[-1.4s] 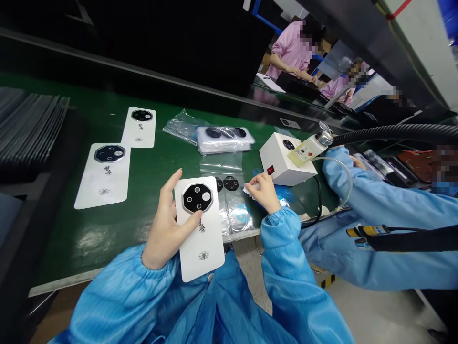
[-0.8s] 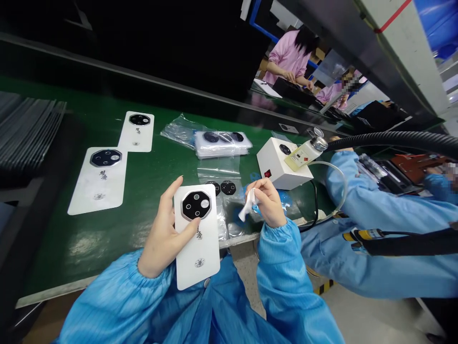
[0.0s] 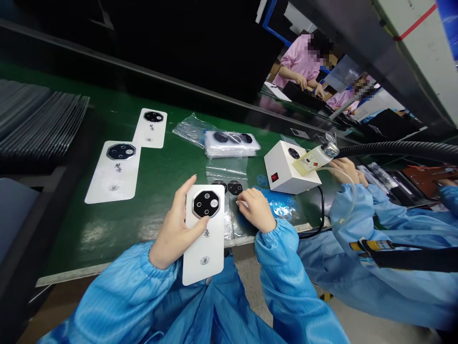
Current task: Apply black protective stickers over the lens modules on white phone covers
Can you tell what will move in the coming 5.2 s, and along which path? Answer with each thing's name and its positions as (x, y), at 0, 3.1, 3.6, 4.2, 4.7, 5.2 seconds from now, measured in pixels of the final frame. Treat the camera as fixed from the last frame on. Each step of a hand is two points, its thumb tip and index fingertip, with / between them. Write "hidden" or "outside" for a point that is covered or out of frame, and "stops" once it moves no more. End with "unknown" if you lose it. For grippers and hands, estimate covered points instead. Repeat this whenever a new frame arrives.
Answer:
white phone cover: (205, 233) hidden hidden (210, 242) stops
small white wipe: (243, 203) (341, 141) (330, 148) (309, 159) (225, 225) (223, 225)
right hand: (240, 201)/(238, 205) (341, 136)/(346, 132) unknown

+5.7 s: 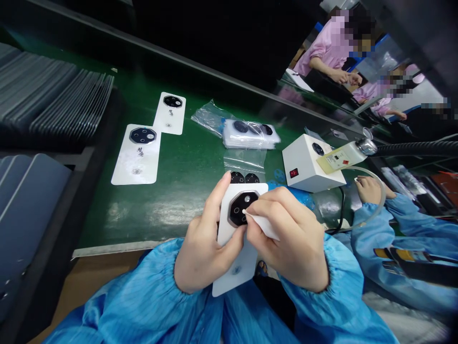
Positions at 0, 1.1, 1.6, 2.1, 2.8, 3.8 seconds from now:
small white wipe: (262, 226) (251, 224) (272, 240) (283, 258) (258, 236) (259, 237)
right hand: (252, 212)/(245, 215) (246, 214)/(242, 222) (258, 224)/(254, 228) (266, 239)/(262, 240) (250, 223)/(243, 234) (255, 223)/(247, 234)

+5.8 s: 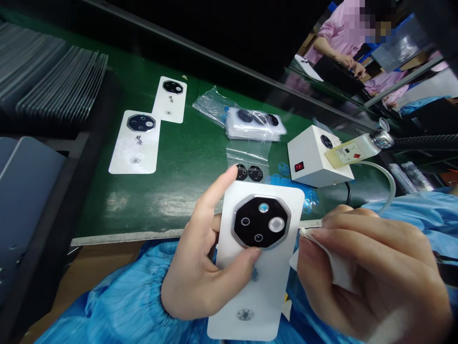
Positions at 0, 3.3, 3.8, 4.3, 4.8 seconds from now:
white phone cover: (253, 264) hidden (252, 249) (244, 237) (242, 235)
black lens sticker: (255, 173) (257, 172) (256, 171) (297, 172) (252, 204)

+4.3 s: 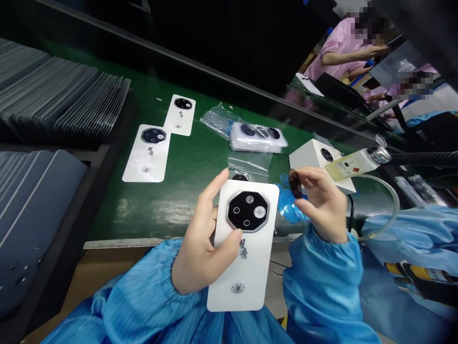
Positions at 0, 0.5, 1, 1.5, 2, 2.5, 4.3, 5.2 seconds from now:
white phone cover: (243, 246) (241, 244) (241, 245) (245, 247) (243, 247) (243, 249) (248, 257) (255, 261)
black lens sticker: (295, 184) (252, 214) (252, 216) (254, 218) (254, 219) (252, 221) (256, 229) (263, 227)
left hand: (241, 226)/(224, 173) (231, 212)/(234, 177) (234, 216)/(232, 177) (235, 217)/(232, 178) (236, 218)/(235, 180) (233, 221)/(233, 181) (236, 227)/(239, 186) (240, 221)/(240, 179)
right hand: (291, 197)/(294, 173) (251, 230)/(261, 200) (252, 232)/(259, 202) (255, 233)/(261, 204) (252, 237)/(262, 207) (250, 238)/(261, 208) (256, 249)/(267, 215) (269, 244)/(276, 211)

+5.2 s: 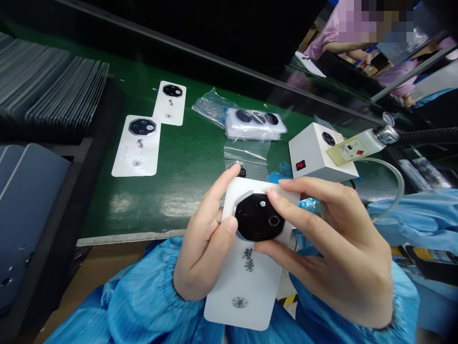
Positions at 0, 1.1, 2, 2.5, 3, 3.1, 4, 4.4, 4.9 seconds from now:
white phone cover: (250, 253) hidden hidden hidden (265, 259) (267, 262) (254, 245) (251, 236) (249, 225)
black lens sticker: (259, 217) (259, 215) (262, 217) (265, 215) (271, 226) (273, 224) (254, 214) (251, 205) (250, 198)
left hand: (233, 212)/(233, 166) (245, 223)/(233, 163) (251, 226)/(229, 163) (250, 224)/(232, 161) (256, 233)/(243, 169) unknown
right hand: (265, 234)/(272, 199) (263, 234)/(270, 195) (265, 237)/(273, 193) (266, 247)/(276, 188) (284, 204)/(289, 221) (286, 201)/(292, 219) (270, 204)/(281, 216) (256, 227)/(253, 222) (253, 217)/(254, 217)

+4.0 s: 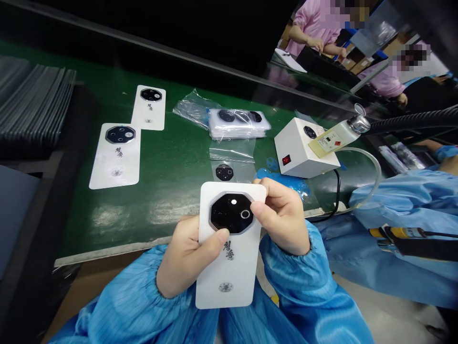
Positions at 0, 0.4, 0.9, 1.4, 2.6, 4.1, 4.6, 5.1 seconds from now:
white phone cover: (230, 245) (226, 235) (225, 220) (226, 211) (225, 182) (280, 94) stops
white phone cover: (117, 156) (117, 156) (117, 156) (117, 156) (117, 156) (244, 212) (255, 270) (254, 262)
black lens sticker: (232, 213) (229, 204) (229, 198) (230, 191) (217, 141) (288, 102) stops
left hand: (227, 228)/(223, 246) (226, 224)/(222, 242) (229, 218)/(222, 236) (229, 211)/(225, 226) (190, 180)/(190, 168) (224, 226)/(220, 183) (240, 221)/(235, 199) (241, 228)/(244, 197)
right hand: (248, 202)/(261, 213) (236, 226)/(234, 221) (234, 216)/(235, 216) (238, 205)/(233, 208) (235, 150)/(239, 159) (252, 179)/(247, 164) (259, 216)/(250, 205) (265, 216)/(262, 212)

